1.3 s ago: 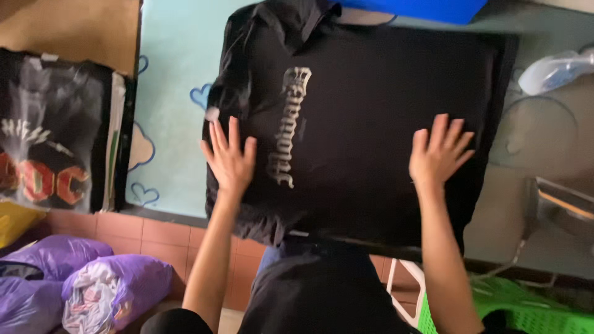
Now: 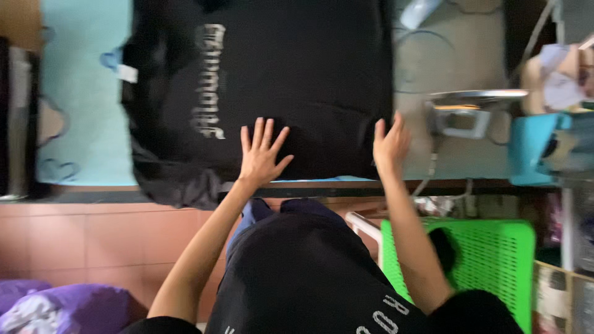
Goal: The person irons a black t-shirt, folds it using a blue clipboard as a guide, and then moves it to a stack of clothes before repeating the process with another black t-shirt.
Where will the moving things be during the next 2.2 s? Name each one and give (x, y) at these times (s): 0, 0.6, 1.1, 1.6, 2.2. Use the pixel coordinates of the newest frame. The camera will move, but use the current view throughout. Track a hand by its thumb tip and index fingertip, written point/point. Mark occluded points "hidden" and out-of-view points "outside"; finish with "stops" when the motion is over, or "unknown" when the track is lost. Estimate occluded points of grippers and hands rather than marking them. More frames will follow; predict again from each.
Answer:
left hand: (292, 157)/(287, 129) (343, 161)/(329, 131) (342, 160)/(322, 132) (353, 172)/(350, 144) (355, 173)/(349, 148)
right hand: (382, 121)/(397, 114) (379, 162)/(382, 158) (376, 146)/(377, 145) (385, 138)/(399, 133) (387, 175)/(386, 176)

